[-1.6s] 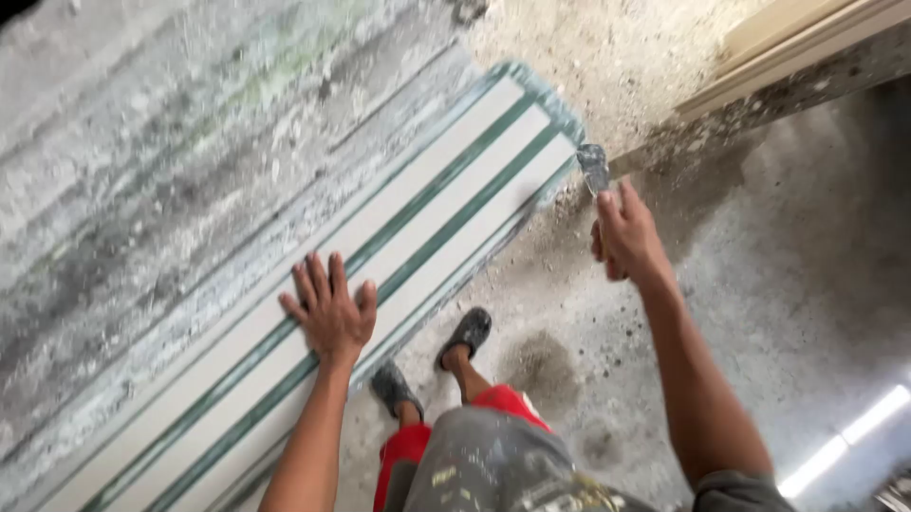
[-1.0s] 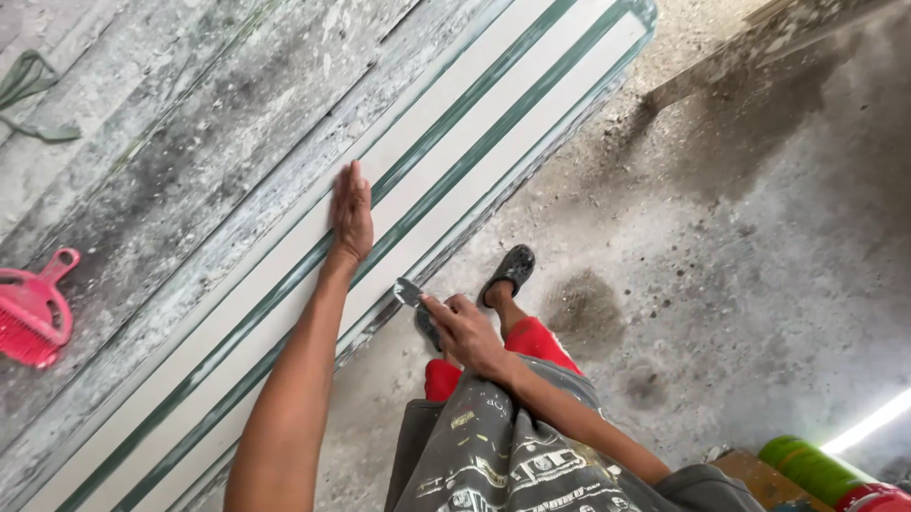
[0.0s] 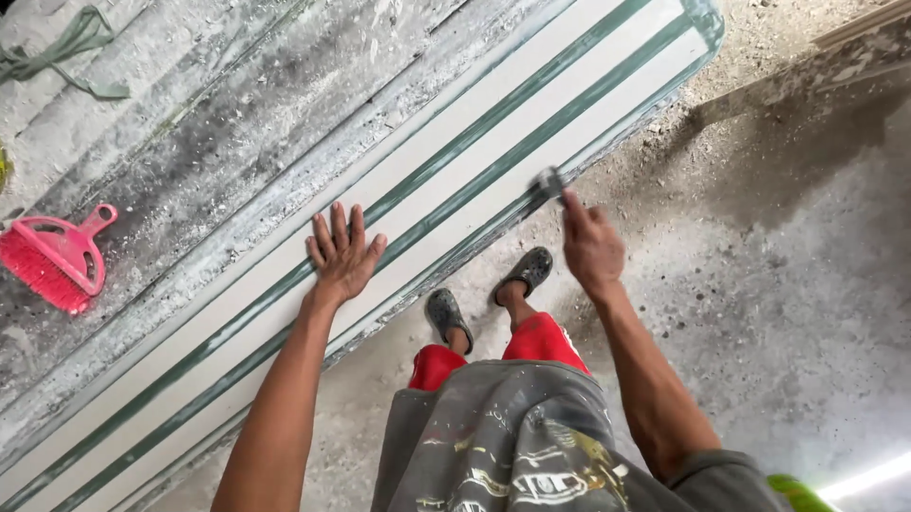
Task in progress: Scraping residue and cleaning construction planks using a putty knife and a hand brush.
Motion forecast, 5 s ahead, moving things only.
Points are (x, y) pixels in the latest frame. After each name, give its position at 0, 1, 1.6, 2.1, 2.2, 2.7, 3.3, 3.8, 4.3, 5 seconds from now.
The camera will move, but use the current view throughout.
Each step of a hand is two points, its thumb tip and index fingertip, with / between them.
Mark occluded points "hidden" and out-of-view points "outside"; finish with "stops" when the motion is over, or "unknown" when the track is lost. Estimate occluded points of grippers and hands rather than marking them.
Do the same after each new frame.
putty knife with red handle: (559, 196) (630, 130) (726, 76) (795, 49) (734, 94) (747, 58) outside (725, 293) (762, 243) (819, 27)
left hand: (383, 235)/(356, 209) (429, 170)/(400, 144) (430, 172)/(402, 145) (430, 173)/(402, 146) (429, 171)/(402, 144) (431, 172)/(403, 145) (432, 176)/(402, 151) (531, 200)/(487, 189) (807, 112)/(810, 77) (547, 112)/(510, 81)
right hand: (567, 214)/(557, 190) (636, 157)/(623, 131) (714, 98)/(715, 65) (779, 72)/(787, 45) (729, 107)/(716, 103) (741, 80)/(747, 56) (890, 20)/outside (723, 304)/(718, 298) (757, 239)/(761, 231) (787, 53)/(810, 11)

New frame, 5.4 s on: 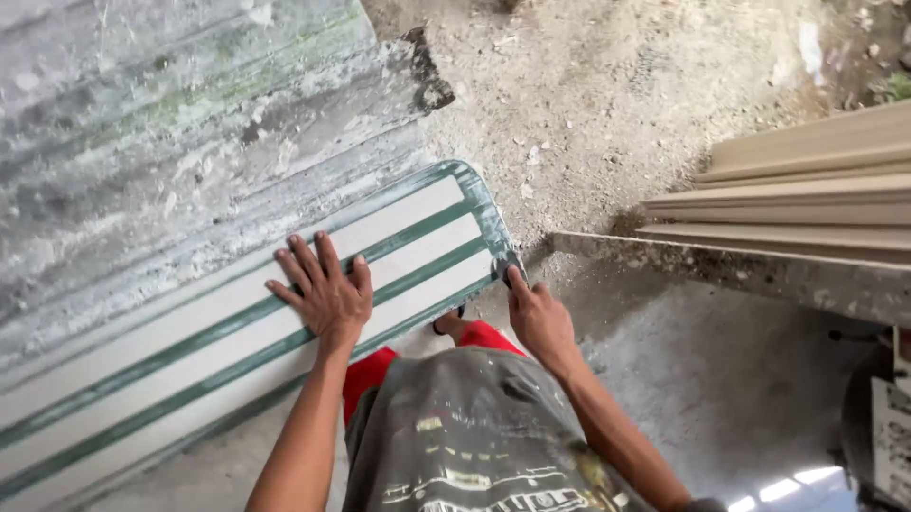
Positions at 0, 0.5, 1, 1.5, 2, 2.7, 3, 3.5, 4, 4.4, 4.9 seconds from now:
putty knife with red handle: (515, 277) (507, 254) (485, 210) (468, 175) (507, 249) (488, 192) (512, 249) (510, 232) (576, 261) (535, 280) (549, 255)
right hand: (504, 294)/(503, 269) (507, 270)/(503, 247) (478, 229)/(476, 209) (461, 189)/(459, 176) (495, 268)/(497, 248) (480, 206)/(475, 190) (505, 265)/(503, 245) (501, 252)/(499, 233) (575, 275)/(574, 251) (537, 276)/(523, 273) (553, 249)/(560, 275)

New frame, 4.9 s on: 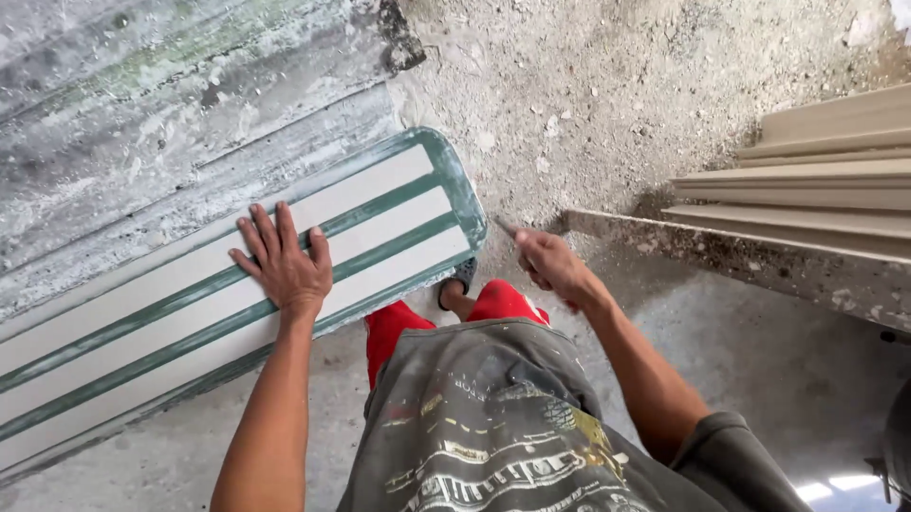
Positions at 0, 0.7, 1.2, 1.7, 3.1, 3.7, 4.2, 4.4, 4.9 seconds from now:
putty knife with red handle: (514, 235) (476, 155) (439, 138) (520, 186) (538, 190) (509, 170) (441, 125) (435, 98) (488, 206)
right hand: (520, 228)/(526, 257) (474, 159)/(468, 159) (436, 138)/(431, 135) (505, 172)/(493, 175) (536, 184)/(541, 190) (504, 169)/(490, 162) (452, 139)/(455, 129) (444, 117)/(450, 111) (488, 210)/(499, 217)

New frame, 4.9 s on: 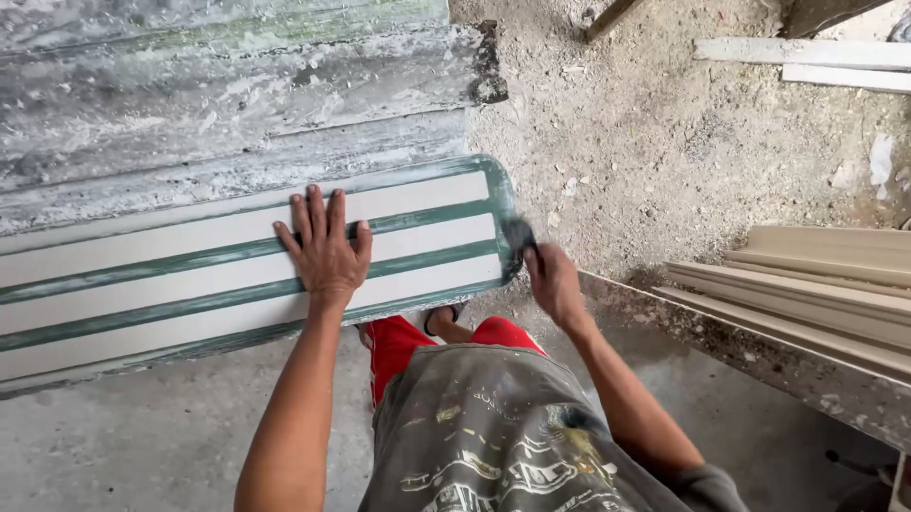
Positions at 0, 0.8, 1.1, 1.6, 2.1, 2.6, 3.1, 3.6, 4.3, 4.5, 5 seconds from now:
putty knife with red handle: (527, 245) (528, 256) (527, 260) (525, 243) (520, 222) (521, 268) (532, 201) (506, 178) (524, 246) (533, 267) (545, 149)
right hand: (528, 248)/(534, 257) (537, 268)/(545, 268) (538, 257)/(525, 241) (530, 249)/(539, 253) (528, 230)/(539, 230) (528, 268)/(531, 258) (534, 215)/(544, 211) (517, 174)/(527, 175) (514, 228)/(510, 237) (538, 254)/(527, 275) (546, 147)/(535, 162)

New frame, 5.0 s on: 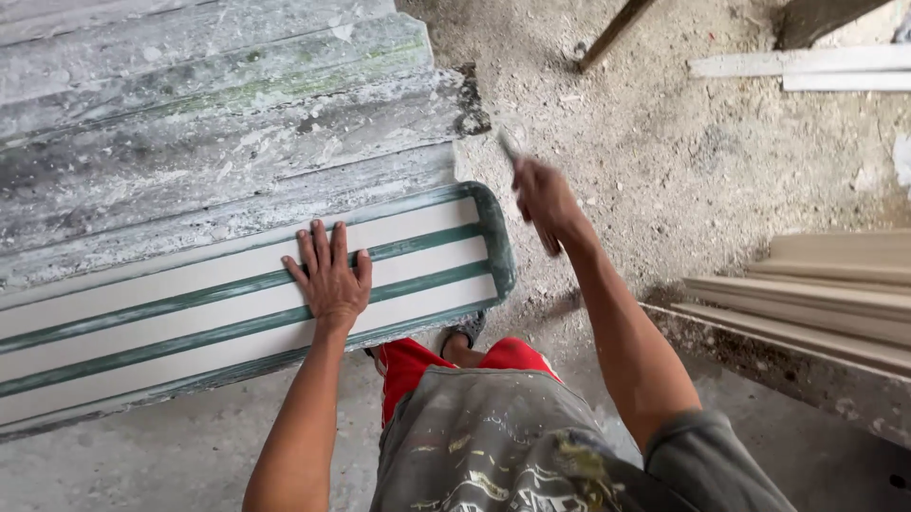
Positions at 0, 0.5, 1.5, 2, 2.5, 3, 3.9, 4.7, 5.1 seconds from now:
putty knife with red handle: (522, 174) (645, 276) (429, 193) (258, 229) (479, 166) (534, 187) (484, 199) (392, 218) (404, 211)
left hand: (362, 254)/(338, 225) (589, 351)/(585, 343) (270, 276)/(220, 291) (269, 282)/(223, 296) (272, 280)/(223, 296) (456, 226)/(406, 221) (289, 272)/(248, 285) (322, 271)/(237, 300) (324, 269)/(239, 298)
right hand: (522, 171)/(515, 186) (666, 259)/(648, 260) (424, 200)/(421, 194) (264, 244)/(267, 233) (461, 164)/(468, 161) (518, 179)/(518, 160) (491, 208)/(476, 190) (396, 224)/(389, 212) (407, 223)/(398, 208)

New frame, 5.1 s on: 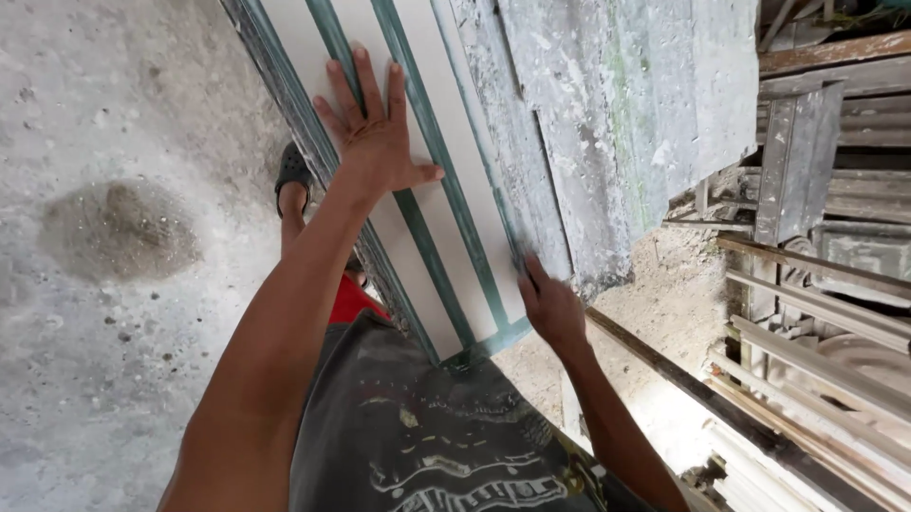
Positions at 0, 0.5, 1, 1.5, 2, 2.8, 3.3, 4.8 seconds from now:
putty knife with red handle: (527, 267) (524, 250) (525, 265) (517, 238) (487, 157) (490, 173) (491, 168) (536, 243)
right hand: (520, 277)/(523, 254) (519, 265)/(525, 240) (520, 283)/(528, 259) (515, 250)/(520, 225) (488, 173)/(490, 148) (476, 174)/(486, 150) (482, 170)/(492, 152) (528, 254)/(524, 248)

